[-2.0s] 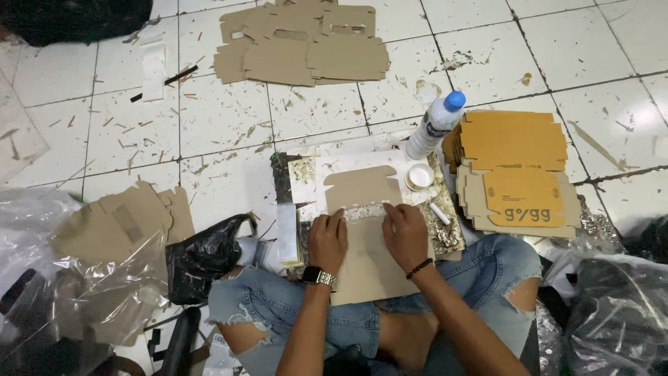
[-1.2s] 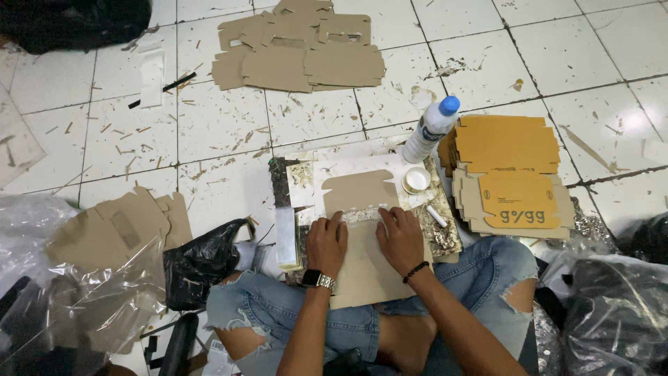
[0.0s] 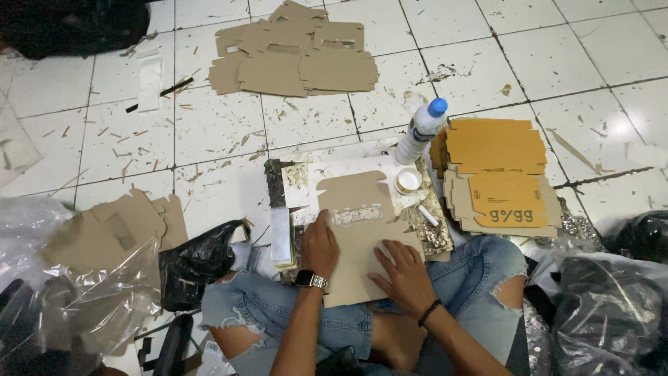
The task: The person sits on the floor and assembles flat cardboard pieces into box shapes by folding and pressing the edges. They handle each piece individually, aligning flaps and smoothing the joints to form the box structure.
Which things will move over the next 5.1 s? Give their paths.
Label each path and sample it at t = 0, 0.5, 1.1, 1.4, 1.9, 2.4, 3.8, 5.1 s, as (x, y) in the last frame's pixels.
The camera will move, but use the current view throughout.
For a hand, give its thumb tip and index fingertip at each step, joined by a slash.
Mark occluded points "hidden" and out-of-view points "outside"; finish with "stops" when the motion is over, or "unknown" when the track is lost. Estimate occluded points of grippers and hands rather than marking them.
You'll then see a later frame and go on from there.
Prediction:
brown die-cut cardboard box blank with window: (360, 239) (360, 237) (361, 235) (355, 237) (360, 239) (339, 159) (283, 45) (283, 45)
cardboard box blank with yellow printed face: (501, 171) (501, 171) (501, 171) (501, 171) (501, 171) (501, 171) (501, 170) (382, 287)
left hand: (326, 227)/(326, 210) (378, 298)/(365, 259) (366, 301)/(371, 275) (358, 291)/(362, 274) (354, 305)/(365, 281) (245, 289)/(231, 274) (236, 285)/(255, 301) (359, 266)/(352, 263)
right hand: (370, 274)/(377, 251) (400, 276)/(398, 267) (441, 236)/(442, 235) (438, 238)/(441, 230) (385, 289)/(368, 303) (370, 228)/(375, 238) (474, 219)/(485, 209) (392, 271)/(394, 263)

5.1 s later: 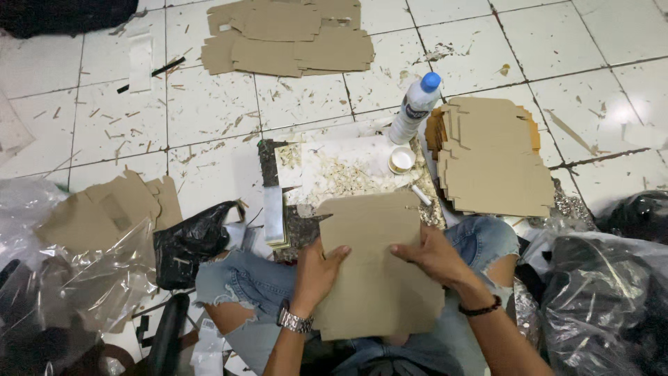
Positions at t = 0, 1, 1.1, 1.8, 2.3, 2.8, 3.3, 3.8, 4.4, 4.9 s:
cardboard box blank with yellow printed face: (374, 263) (358, 237) (359, 222) (359, 224) (358, 225) (356, 221) (356, 221) (357, 224) (362, 225) (365, 225)
small white glue applicator: (421, 195) (421, 195) (421, 195) (422, 196) (418, 199) (418, 199) (418, 198) (421, 197) (417, 160) (407, 159)
left hand: (351, 243)/(345, 241) (319, 218)/(308, 206) (320, 204)/(310, 191) (338, 213)/(327, 197) (335, 215)/(327, 198) (350, 216)/(352, 219) (256, 195)/(257, 196) (302, 206)/(301, 201) (346, 217)/(332, 197) (347, 218)/(330, 197)
right hand: (384, 248)/(386, 240) (398, 215)/(397, 204) (394, 203)/(389, 194) (424, 202)/(427, 200) (444, 208)/(437, 199) (367, 233)/(366, 223) (420, 206)/(426, 203) (423, 205)/(428, 202) (425, 168)/(426, 162) (408, 156)/(410, 154)

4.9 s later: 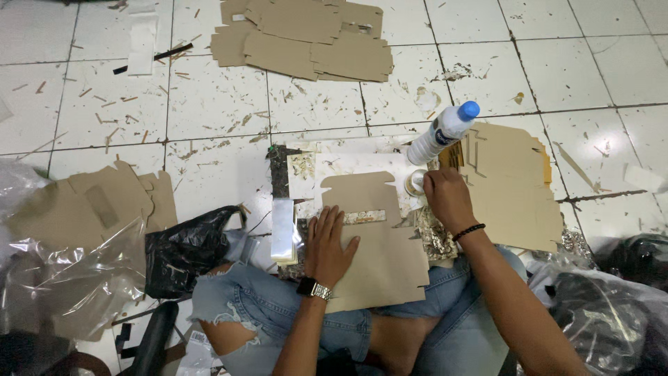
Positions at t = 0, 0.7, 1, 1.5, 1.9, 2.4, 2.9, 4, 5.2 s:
small white glue applicator: (424, 181) (437, 194) (361, 218) (348, 216) (371, 211) (361, 214) (373, 212) (393, 217) (421, 181)
left hand: (359, 238)/(343, 214) (334, 231)/(331, 215) stops
right hand: (426, 178)/(427, 176) (445, 195)/(444, 201) (368, 224)/(369, 218) (352, 222)/(352, 214) (376, 220)/(372, 215) (365, 221)/(363, 216) (377, 219)/(376, 214) (399, 221)/(397, 216) (427, 180)/(429, 178)

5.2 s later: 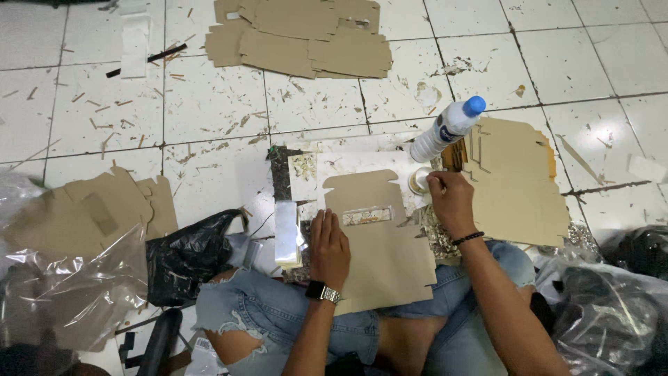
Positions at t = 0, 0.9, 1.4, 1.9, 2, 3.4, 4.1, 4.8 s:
small white glue applicator: (425, 179) (348, 213) (347, 220) (351, 226) (356, 226) (345, 212) (368, 226) (395, 219)
right hand: (431, 177)/(432, 175) (359, 210)/(356, 210) (354, 216)/(354, 216) (357, 226)/(356, 225) (361, 227)/(360, 226) (351, 212)/(351, 210) (375, 227)/(375, 226) (399, 225)/(400, 223)

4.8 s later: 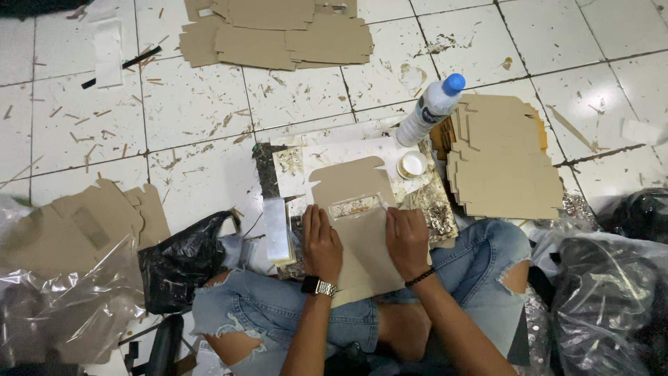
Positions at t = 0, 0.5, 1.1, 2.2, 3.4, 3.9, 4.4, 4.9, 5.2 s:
small white glue applicator: (385, 206) (417, 203) (432, 203) stops
clear plastic window strip: hidden hidden (274, 224) (357, 230) (356, 205) stops
left hand: (330, 228)/(324, 211) (330, 225)/(329, 212) (310, 253)/(300, 238) (333, 237)/(332, 232) (333, 207)/(330, 200) (332, 207)/(329, 200) (330, 214)/(323, 199) (330, 216)/(325, 202) (330, 216)/(325, 204)
right hand: (389, 212)/(389, 210) (425, 209)/(427, 206) (440, 210)/(444, 207) (391, 233)/(387, 218) (386, 203)/(383, 191) (385, 203)/(380, 191) stops

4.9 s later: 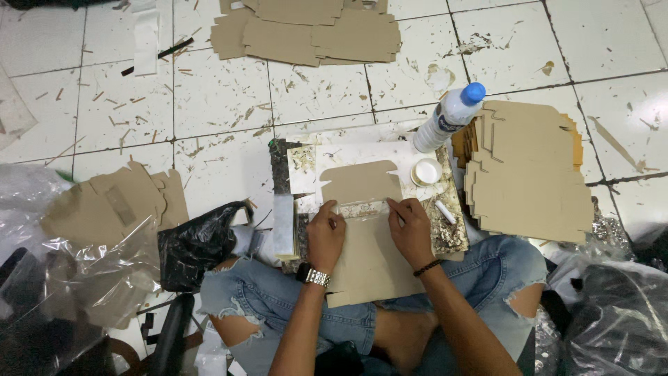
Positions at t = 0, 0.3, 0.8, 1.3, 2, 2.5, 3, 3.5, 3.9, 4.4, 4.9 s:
cardboard box blank with yellow printed face: (368, 234) (369, 234) (368, 235) (369, 235) (367, 236) (368, 235) (369, 236) (367, 237) (369, 236) (372, 238) (385, 219)
clear plastic window strip: (363, 209) (364, 209) (365, 208) (364, 208) (364, 209) (363, 209) (364, 209) (364, 210) (365, 209) (364, 210) (370, 183)
left hand: (339, 216)/(335, 202) (339, 216)/(335, 204) (341, 218)/(343, 206) (345, 217)/(346, 205) (345, 217)/(345, 205) (343, 216)/(341, 205) (343, 217)/(341, 204) (345, 217)/(340, 205) (345, 216)/(340, 204) (331, 238)/(329, 217) (317, 257)/(313, 237)
right hand: (394, 209)/(389, 199) (394, 209)/(389, 199) (394, 209)/(388, 200) (374, 220)/(369, 212) (357, 228)/(360, 212) (364, 223)/(363, 209) (384, 249)/(387, 228) (378, 235)/(375, 220) (412, 235)/(415, 224) (405, 290)/(400, 288) (406, 295)/(405, 301)

